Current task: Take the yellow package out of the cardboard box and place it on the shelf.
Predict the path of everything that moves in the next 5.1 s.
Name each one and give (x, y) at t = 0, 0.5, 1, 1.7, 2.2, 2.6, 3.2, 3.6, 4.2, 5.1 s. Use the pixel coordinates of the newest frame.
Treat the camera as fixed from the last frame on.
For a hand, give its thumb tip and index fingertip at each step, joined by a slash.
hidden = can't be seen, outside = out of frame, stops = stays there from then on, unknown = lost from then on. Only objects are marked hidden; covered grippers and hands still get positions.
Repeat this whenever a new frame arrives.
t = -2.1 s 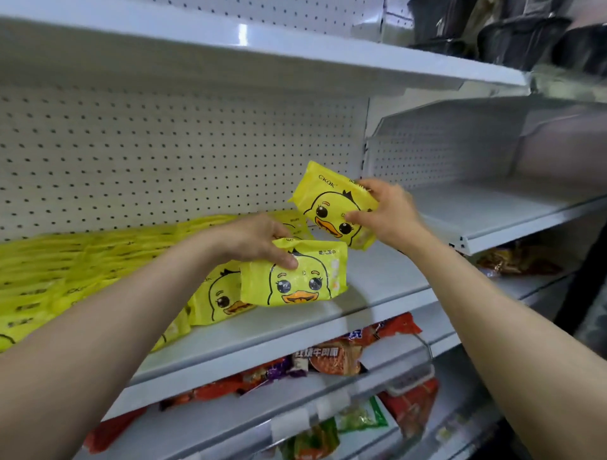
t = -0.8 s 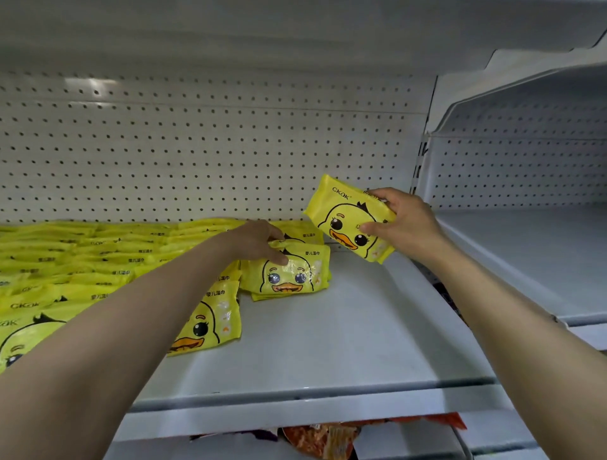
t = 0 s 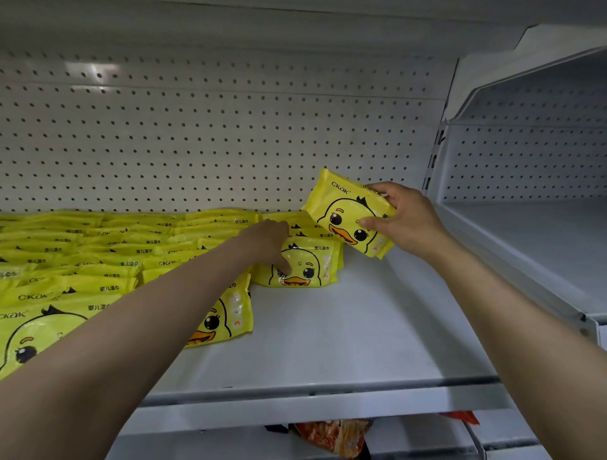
yellow duck wipes pack: (298, 264) (301, 265) (261, 267) hidden hidden hidden hidden hidden hidden hidden
yellow duck wipes pack: (349, 214) (352, 213) (309, 267) (298, 272) (296, 277) stops
left hand: (293, 274)/(286, 239) (299, 266)/(284, 236) (303, 227)/(289, 218) (289, 282)/(278, 246) (284, 269)/(266, 232) (143, 269)/(108, 236) unknown
right hand: (360, 223)/(363, 189) (361, 223)/(365, 188) (322, 269)/(307, 232) (305, 282)/(301, 231) (303, 262)/(305, 219) (180, 250)/(194, 208) unknown

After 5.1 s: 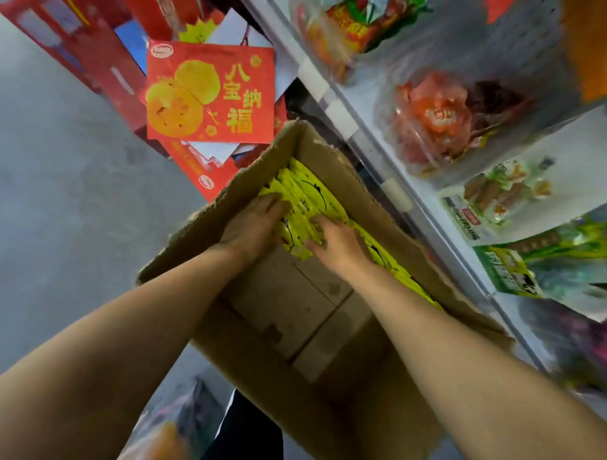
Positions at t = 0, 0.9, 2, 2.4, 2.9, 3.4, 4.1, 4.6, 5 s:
yellow duck wipes pack: (283, 224) (276, 286) hidden hidden hidden hidden hidden hidden hidden
yellow duck wipes pack: (302, 218) (310, 235) hidden hidden hidden hidden hidden hidden hidden
left hand: (276, 238)/(285, 202) (274, 275)/(267, 266) unknown
right hand: (303, 243)/(311, 221) (331, 234)/(331, 223) unknown

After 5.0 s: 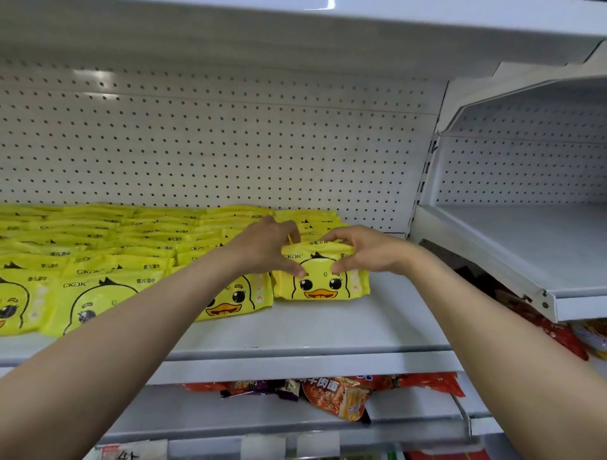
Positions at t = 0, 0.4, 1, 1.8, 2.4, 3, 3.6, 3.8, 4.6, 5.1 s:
left hand: (307, 277)/(299, 241) (302, 283)/(293, 248) (296, 275)/(280, 242) outside unknown
right hand: (330, 271)/(319, 243) (317, 286)/(316, 252) (317, 284)/(316, 243) outside unknown

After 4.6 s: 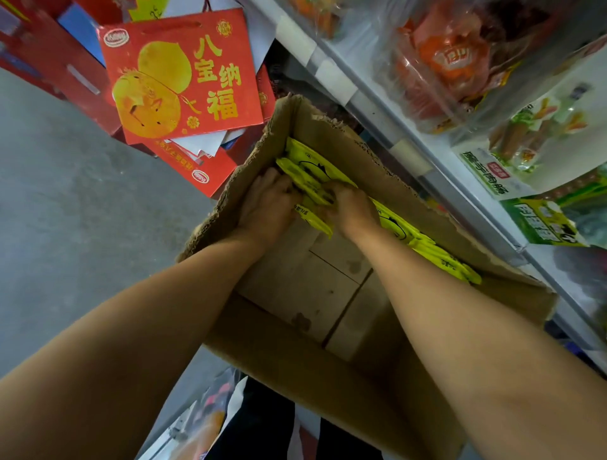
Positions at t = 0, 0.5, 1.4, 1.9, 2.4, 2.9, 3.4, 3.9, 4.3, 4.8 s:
yellow duck wipes pack: (305, 212) (298, 258) outside hidden hidden hidden hidden hidden hidden hidden
yellow duck wipes pack: (305, 182) (325, 211) outside hidden hidden hidden hidden hidden hidden hidden
left hand: (297, 213)/(301, 200) (300, 240)/(288, 245) outside unknown
right hand: (319, 208)/(324, 189) (346, 227)/(342, 210) outside unknown

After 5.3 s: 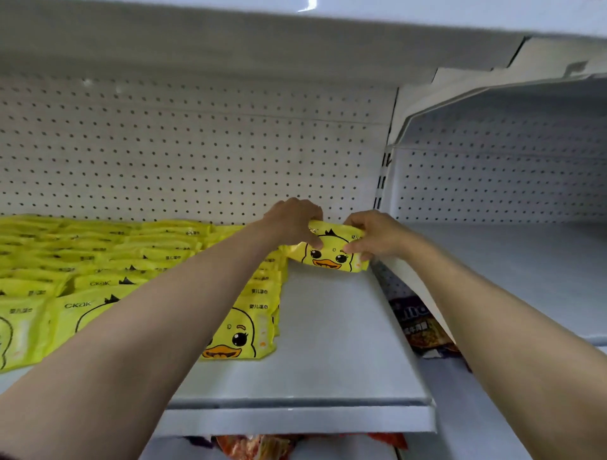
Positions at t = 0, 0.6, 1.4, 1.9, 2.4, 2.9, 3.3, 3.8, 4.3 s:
yellow duck wipes pack: (327, 248) (323, 249) (317, 257) stops
left hand: (323, 245)/(318, 226) (315, 249)/(309, 229) (294, 225)/(288, 202) (82, 372)/(62, 310) outside unknown
right hand: (343, 252)/(342, 237) (332, 251)/(334, 235) (329, 236)/(337, 216) (161, 346)/(174, 290) outside unknown

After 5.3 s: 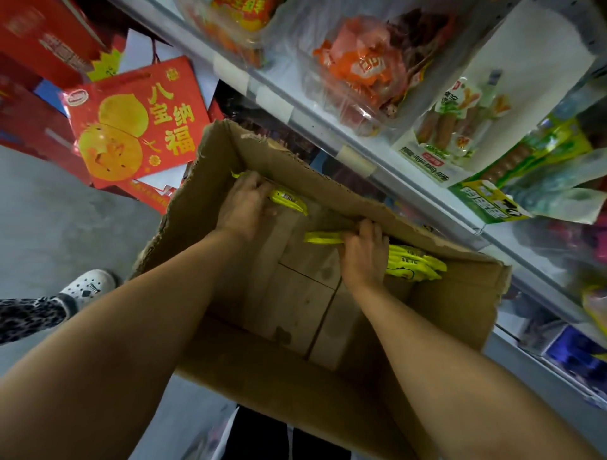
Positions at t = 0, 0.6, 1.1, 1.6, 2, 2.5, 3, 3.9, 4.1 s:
yellow duck wipes pack: (277, 195) (283, 233) (368, 292) hidden hidden hidden hidden hidden hidden
yellow duck wipes pack: (337, 238) (340, 272) (467, 325) hidden hidden hidden hidden hidden hidden
left hand: (272, 210)/(273, 184) (272, 224)/(266, 229) (409, 329)/(370, 289) unknown
right hand: (344, 258)/(347, 249) (350, 261)/(355, 262) (473, 327)/(481, 313) unknown

